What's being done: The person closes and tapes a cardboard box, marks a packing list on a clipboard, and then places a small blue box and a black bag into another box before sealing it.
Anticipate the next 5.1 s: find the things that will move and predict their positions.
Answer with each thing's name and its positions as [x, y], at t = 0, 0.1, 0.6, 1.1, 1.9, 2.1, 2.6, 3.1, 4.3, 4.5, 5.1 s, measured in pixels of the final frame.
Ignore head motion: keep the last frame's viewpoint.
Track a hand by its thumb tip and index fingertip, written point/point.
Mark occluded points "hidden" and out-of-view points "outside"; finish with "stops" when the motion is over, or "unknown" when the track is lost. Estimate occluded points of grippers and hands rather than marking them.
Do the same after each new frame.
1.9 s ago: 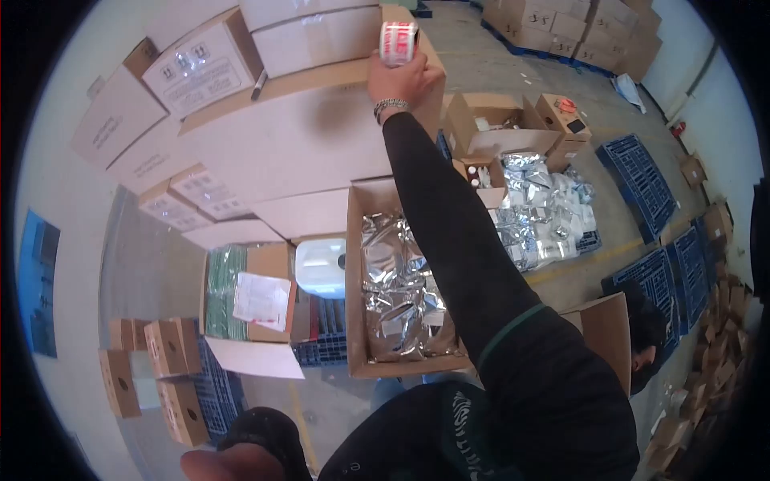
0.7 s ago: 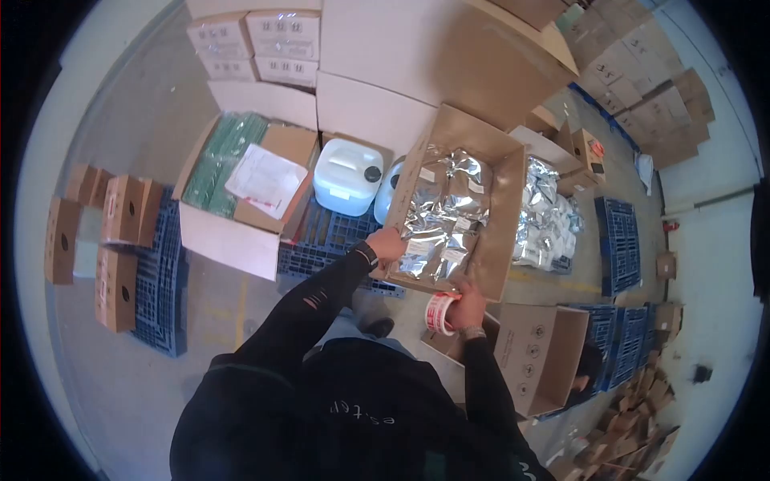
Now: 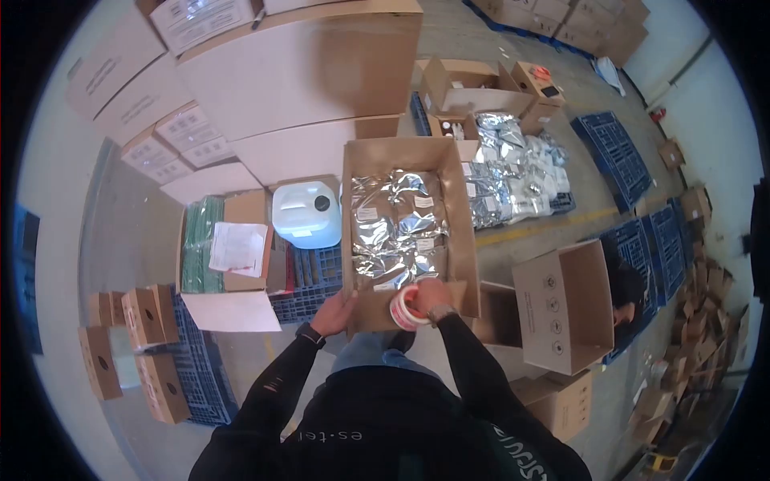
orange tape dispenser with fragile tape: [409, 308] [402, 299] [392, 321] [431, 306] [433, 254] [442, 249] [410, 261] [404, 254] [400, 257] [398, 259] [411, 133]
left hand: [356, 294]/[354, 289] [353, 296]/[352, 290] [400, 163]/[385, 132] [414, 223]/[399, 206] [358, 226]/[334, 206] [412, 245]/[390, 224] [400, 193]/[376, 159] [399, 191]/[374, 161] [395, 182]/[374, 164] stops
right hand: [410, 299]/[418, 292] [408, 289]/[412, 276] [392, 302]/[395, 292] [423, 300]/[413, 279] [427, 247]/[407, 222] [436, 249]/[410, 228] [405, 251]/[400, 241] [409, 159]/[413, 155] [399, 255]/[406, 235] [398, 260]/[403, 248] [399, 131]/[398, 137]

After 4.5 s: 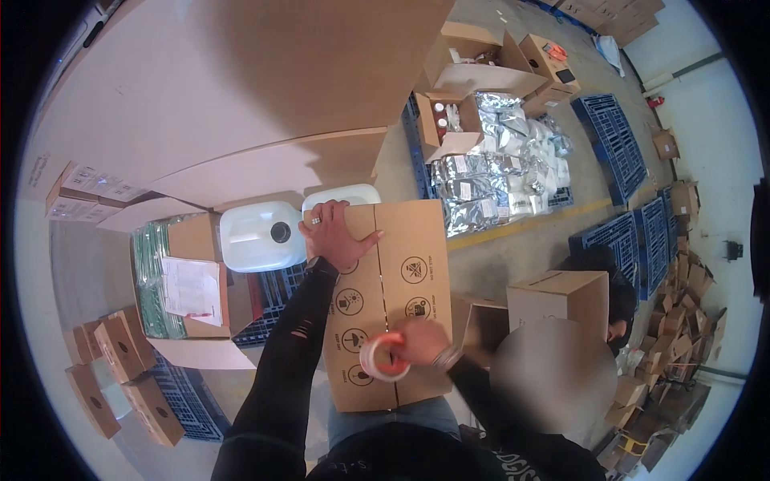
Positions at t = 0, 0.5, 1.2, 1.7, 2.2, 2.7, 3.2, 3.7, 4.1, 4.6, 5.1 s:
orange tape dispenser with fragile tape: [387, 356] [409, 175] [389, 212] [405, 384] [412, 439] [403, 427] [475, 384] [363, 187] [347, 188] [379, 324] [404, 421]
cardboard box with handling symbols: [385, 305] [382, 305] [380, 307] [386, 304] [396, 316] [397, 323] [381, 303] [380, 314] [372, 310] [380, 311] [378, 315]
left hand: [378, 236]/[345, 207] [378, 234]/[342, 204] [372, 237]/[342, 204] [358, 222]/[342, 195] [423, 301]/[416, 265] [424, 300]/[418, 266] [334, 221]/[322, 199] [328, 235]/[317, 225] [328, 235]/[315, 225] [328, 234]/[318, 225] [351, 255]/[339, 229]
right hand: [387, 356]/[391, 330] [387, 161]/[385, 168] [374, 190]/[382, 191] [401, 360]/[397, 358] [411, 429]/[408, 423] [404, 413]/[401, 403] [460, 379]/[459, 372] [337, 185]/[341, 184] [327, 195]/[335, 190] [378, 300]/[372, 298] [408, 414]/[407, 408]

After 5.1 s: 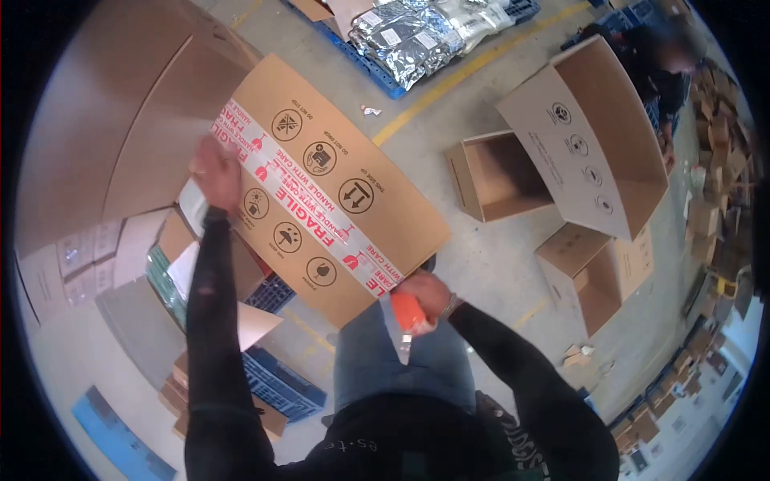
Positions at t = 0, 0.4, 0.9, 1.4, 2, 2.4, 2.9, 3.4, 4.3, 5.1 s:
orange tape dispenser with fragile tape: [408, 315] [419, 310] [438, 278] [446, 248] [425, 238] [266, 164] [204, 118] stops
cardboard box with handling symbols: [315, 195] [303, 186] [306, 178] [307, 180] [285, 164] [283, 157] stops
red and white sticker: hidden hidden hidden hidden hidden hidden hidden hidden [544, 297] [255, 472]
left hand: [234, 149]/[211, 135] [386, 335]/[372, 282] [333, 312]/[298, 271] [200, 156]/[191, 155] [193, 126]/[188, 133] [203, 190]/[186, 191] [274, 293]/[269, 281] [277, 287]/[270, 280] [282, 311]/[274, 300] [230, 447]/[239, 400]
right hand: [406, 303]/[401, 295] [410, 296]/[404, 279] [407, 271]/[413, 272] [437, 210]/[427, 231] [392, 249]/[400, 252] [258, 138]/[260, 126] [205, 145]/[205, 104] [497, 345]/[503, 331] [569, 304]/[582, 284] outside/[226, 477]

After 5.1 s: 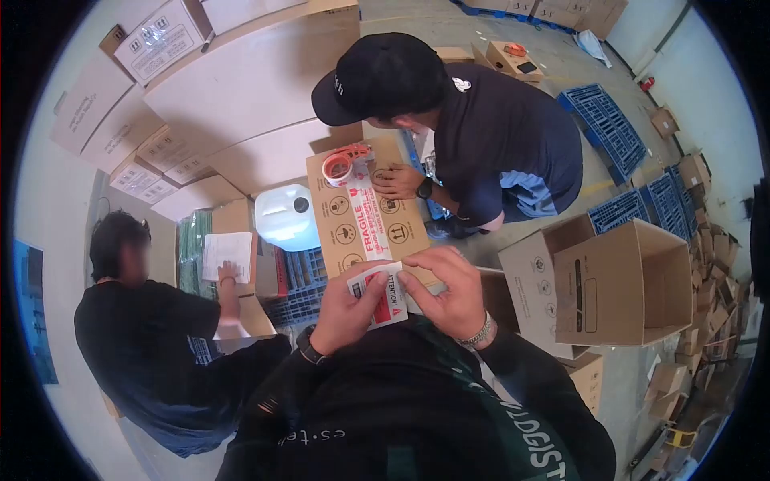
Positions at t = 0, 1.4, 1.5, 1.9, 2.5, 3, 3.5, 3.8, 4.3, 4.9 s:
red and white sticker: [379, 296] [315, 333] [319, 336] [330, 346] [332, 349] [322, 351] [314, 352] [310, 354] [243, 385] [204, 355]
left hand: [383, 277]/[389, 269] [355, 314]/[362, 307] [354, 315]/[363, 308] [355, 319]/[366, 313] [354, 325]/[363, 321] [353, 329]/[362, 324] [350, 331]/[359, 325] [347, 332]/[358, 327] [355, 352]/[357, 329] [336, 293]/[339, 287]
right hand: [408, 278]/[412, 262] [388, 309]/[421, 311] [389, 310]/[425, 313] [390, 317]/[419, 319] [387, 326]/[412, 331] [386, 327]/[417, 330] [382, 328]/[412, 335] [380, 331]/[412, 337] [381, 326]/[413, 335] [381, 290]/[373, 271]

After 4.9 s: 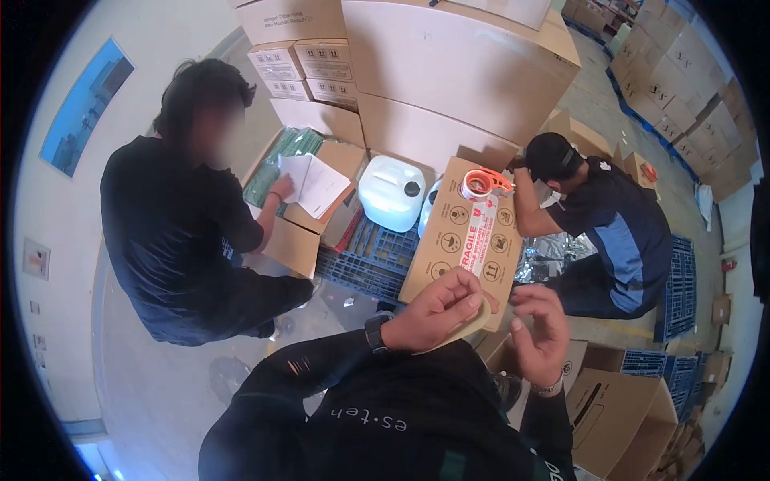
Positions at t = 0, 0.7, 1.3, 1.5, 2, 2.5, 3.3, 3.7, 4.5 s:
red and white sticker: [469, 322] [561, 255] [496, 232] [495, 225] stops
pale yellow sticker backing paper: hidden [400, 238] [339, 306] [319, 319] [329, 315] [368, 289] hidden hidden hidden
left hand: [475, 302]/[480, 299] [399, 241]/[399, 239] [335, 292]/[333, 295] [315, 299]/[314, 301] [328, 293]/[324, 295] [361, 281]/[358, 272] [592, 319]/[603, 297] [576, 313]/[584, 296] [307, 187]/[305, 192]
right hand: [512, 321]/[519, 304] [550, 266]/[550, 261] [482, 241]/[495, 236] [492, 247]/[506, 243] [449, 254]/[469, 231] [446, 259]/[467, 239] [445, 275]/[446, 264] [402, 276]/[406, 262] [392, 249]/[392, 239]

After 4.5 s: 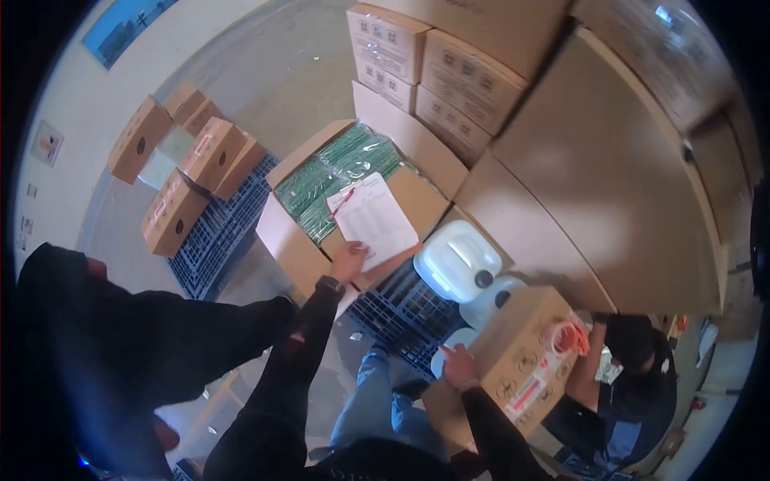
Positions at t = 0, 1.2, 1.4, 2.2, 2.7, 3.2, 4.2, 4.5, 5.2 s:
clipboard with packing list: [374, 221] [415, 276] [467, 325] [495, 463] [502, 459] [504, 450] [510, 449] [509, 455] [460, 420]
red pen: [342, 201] [407, 230] [493, 310] outside outside outside outside outside outside
left hand: [368, 247]/[362, 245] [372, 231]/[372, 242] [450, 318]/[438, 319] outside outside outside outside outside outside/[455, 479]
right hand: [441, 362]/[445, 348] [428, 260]/[431, 284] [498, 304]/[486, 337] outside outside outside outside outside outside

